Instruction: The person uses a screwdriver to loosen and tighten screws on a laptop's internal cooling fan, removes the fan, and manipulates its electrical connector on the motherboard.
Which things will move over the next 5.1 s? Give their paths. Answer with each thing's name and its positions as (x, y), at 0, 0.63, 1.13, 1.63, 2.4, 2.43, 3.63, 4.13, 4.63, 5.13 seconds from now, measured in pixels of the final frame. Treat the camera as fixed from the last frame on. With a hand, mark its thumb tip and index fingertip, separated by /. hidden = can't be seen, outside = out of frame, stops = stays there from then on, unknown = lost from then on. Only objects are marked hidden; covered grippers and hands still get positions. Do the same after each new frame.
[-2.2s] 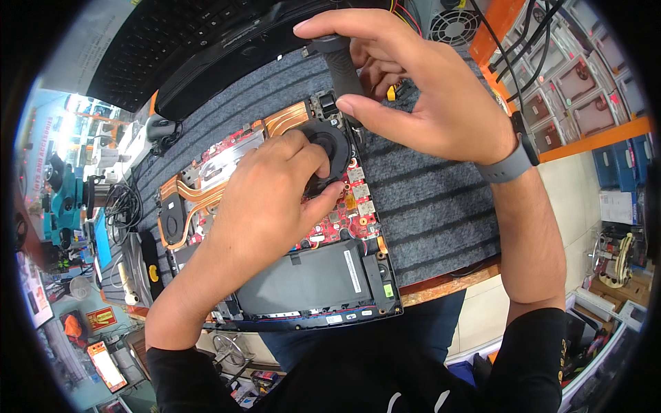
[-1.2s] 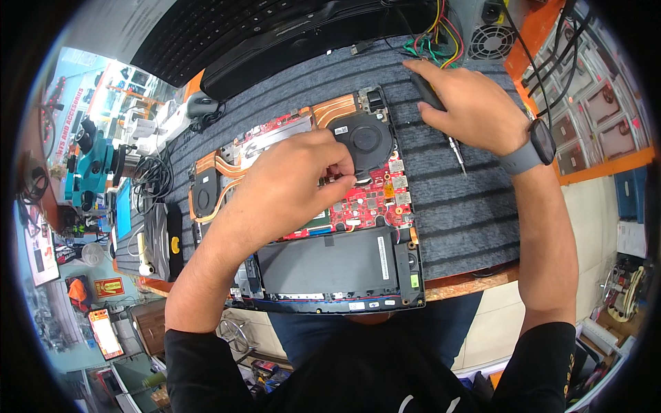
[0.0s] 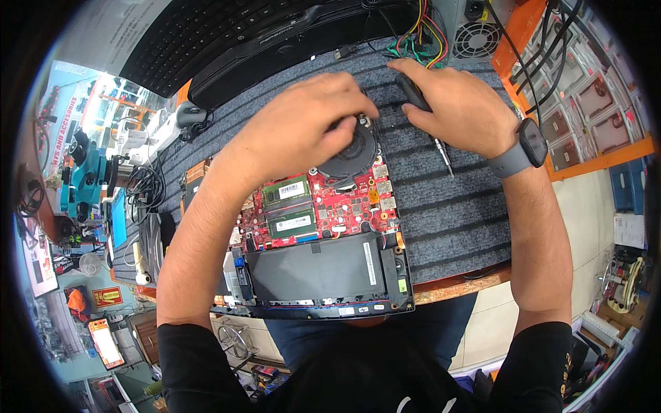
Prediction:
black-handled screwdriver: (423, 108) (413, 98) (402, 89) stops
left hand: (346, 127)/(365, 115) (326, 151)/(331, 122) (325, 190)/(325, 169) (326, 192)/(319, 179) (331, 191)/(326, 184) (331, 191)/(326, 184) (332, 185)/(328, 174) (336, 179)/(340, 167) (341, 175)/(336, 166) (342, 178)/(347, 165)
right hand: (413, 108)/(405, 71) (380, 139)/(380, 129) (393, 164)/(382, 152) (392, 161)/(390, 158) (391, 159)/(390, 156) (392, 159)/(390, 157) (392, 161)/(384, 157) (391, 162)/(384, 156) (389, 162)/(387, 154) (394, 163)/(384, 153)

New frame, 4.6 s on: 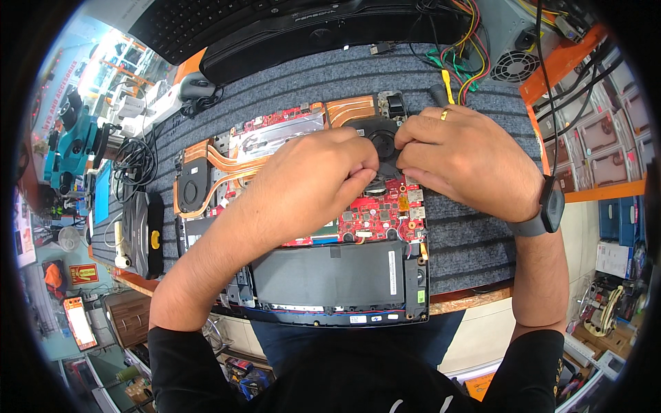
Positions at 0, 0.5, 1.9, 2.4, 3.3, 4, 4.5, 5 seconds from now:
left hand: (368, 176)/(362, 166) (370, 180)/(375, 167) (369, 183)/(390, 178) (367, 188)/(390, 182) (386, 190)/(383, 183) (379, 194)/(378, 182) (387, 200)/(378, 186) (381, 196)/(379, 187)
right hand: (418, 170)/(420, 162) (423, 171)/(417, 160) (418, 170)/(423, 165) (418, 168)/(418, 162) (420, 154)/(422, 149) (417, 161)/(418, 154) stops

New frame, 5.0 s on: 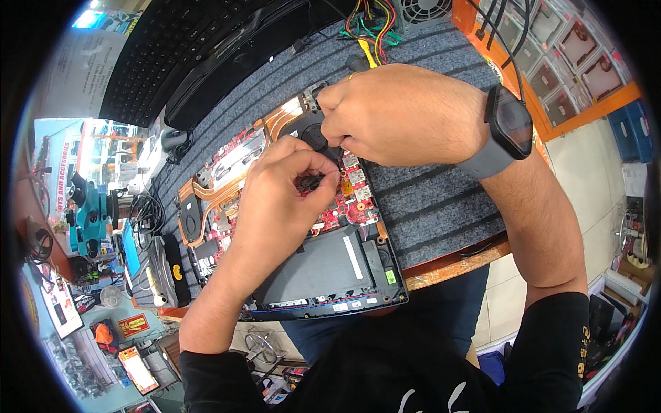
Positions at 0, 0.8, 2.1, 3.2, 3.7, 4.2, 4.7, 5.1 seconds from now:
black-handled screwdriver: (357, 66) hidden (336, 48) (303, 93) (318, 97) (346, 100) (354, 92) (355, 90)
left hand: (331, 183)/(327, 174) (334, 172)/(325, 158) (330, 153)/(323, 143) (300, 159)/(297, 147) (176, 260)/(184, 253) (178, 268)/(186, 257) stops
right hand: (356, 136)/(359, 131) (345, 101)/(340, 91) (340, 65)/(308, 1) (305, 123)/(278, 58) (309, 105)/(306, 88) (343, 88)/(360, 71) (348, 86)/(369, 64) (356, 81)/(366, 65)

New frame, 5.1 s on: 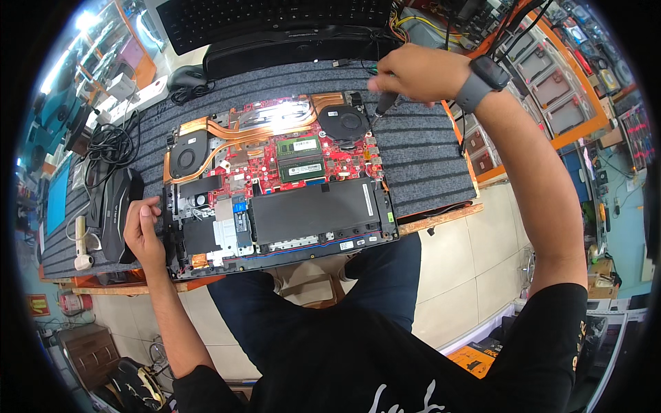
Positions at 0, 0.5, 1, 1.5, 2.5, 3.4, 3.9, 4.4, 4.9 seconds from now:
black-handled screwdriver: (385, 103) (384, 102) (419, 100) (400, 106) (435, 140) (416, 128) stops
left hand: (145, 205)/(155, 199) (145, 204)/(156, 199) (233, 178)/(231, 164) (258, 139)/(257, 134) (149, 130)/(147, 122) (144, 130)/(138, 128) stops
right hand: (390, 98)/(396, 93) (391, 100)/(387, 92) (431, 103)/(422, 90) (417, 111)/(414, 96) (442, 148)/(445, 141) (410, 128)/(413, 116) (339, 138)/(353, 98) (341, 135)/(351, 97) (341, 133)/(352, 94)

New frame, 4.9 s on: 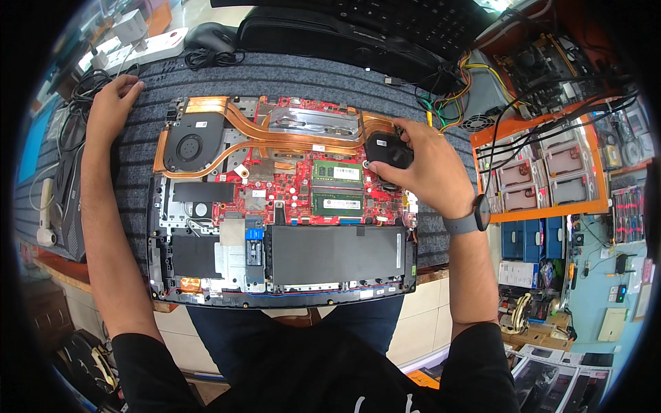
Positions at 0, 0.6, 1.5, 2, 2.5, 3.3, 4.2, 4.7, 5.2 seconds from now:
black laptop cooling fan: (388, 152) (389, 157) (389, 164) (392, 166) (392, 167) (390, 162) (386, 153) (389, 153) (391, 152)
left hand: (139, 84)/(133, 80) (139, 83)/(133, 79) (363, 169)/(401, 152) (368, 169)/(405, 155) (365, 175)/(407, 156) (362, 168)/(404, 150) (356, 119)/(407, 70) (169, 108)/(181, 78) (161, 116)/(171, 85)
right hand: (380, 164)/(400, 124) (412, 155)/(413, 137) (402, 195)/(404, 185) (404, 195)/(406, 184) (419, 192)/(414, 177) (418, 198)/(411, 189) (384, 174)/(408, 153) (384, 169)/(404, 142) (386, 171)/(407, 141)

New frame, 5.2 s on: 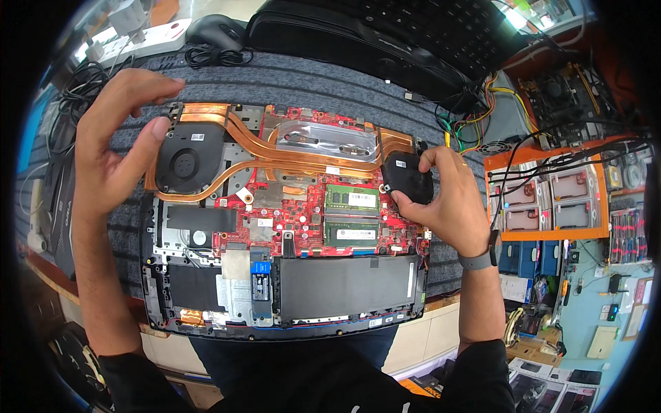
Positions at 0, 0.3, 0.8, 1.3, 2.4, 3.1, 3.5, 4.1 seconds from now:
left hand: (153, 127)/(166, 89) (157, 128)/(172, 90) (156, 128)/(170, 90) (158, 129)/(171, 92) (390, 152)/(380, 137) (394, 159)/(388, 139) stops

